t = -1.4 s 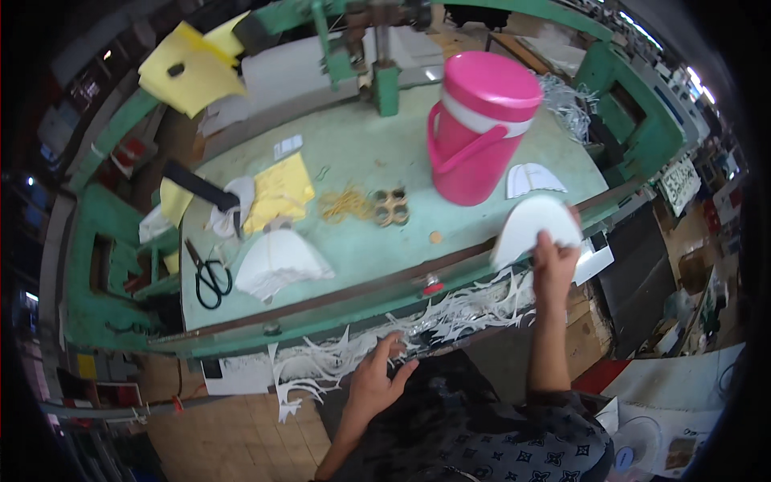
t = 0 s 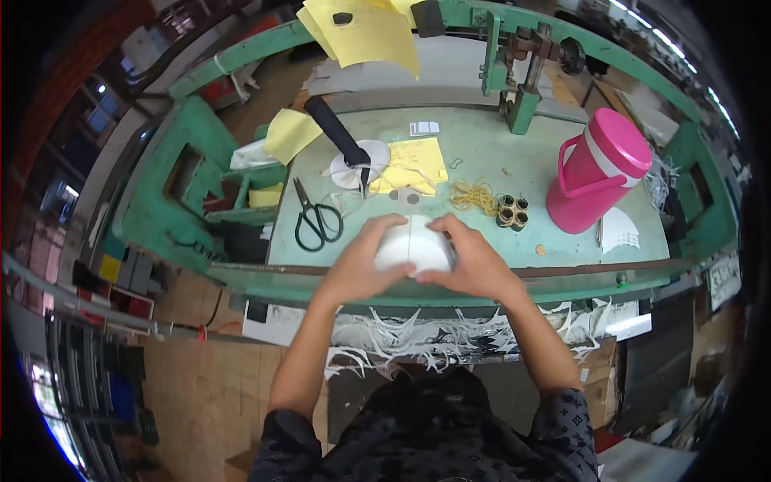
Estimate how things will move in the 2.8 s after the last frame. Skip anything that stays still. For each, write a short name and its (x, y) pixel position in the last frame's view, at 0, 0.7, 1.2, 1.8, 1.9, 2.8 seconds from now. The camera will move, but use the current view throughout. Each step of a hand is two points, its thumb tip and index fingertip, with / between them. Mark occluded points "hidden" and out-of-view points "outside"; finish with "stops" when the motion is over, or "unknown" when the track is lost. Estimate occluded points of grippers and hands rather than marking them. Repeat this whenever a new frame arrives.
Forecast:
stack of white half-round cut pieces: (413, 246) (422, 236) (419, 229) (416, 225) stops
left hand: (410, 265)/(401, 223) (410, 262)/(398, 201) (404, 247)/(392, 216) (402, 245)/(386, 207) (404, 244)/(387, 212) (416, 244)/(381, 196)
right hand: (421, 276)/(428, 224) (427, 269)/(438, 207) (436, 254)/(450, 216) (436, 248)/(448, 214) (436, 247)/(447, 214) (438, 251)/(460, 210)

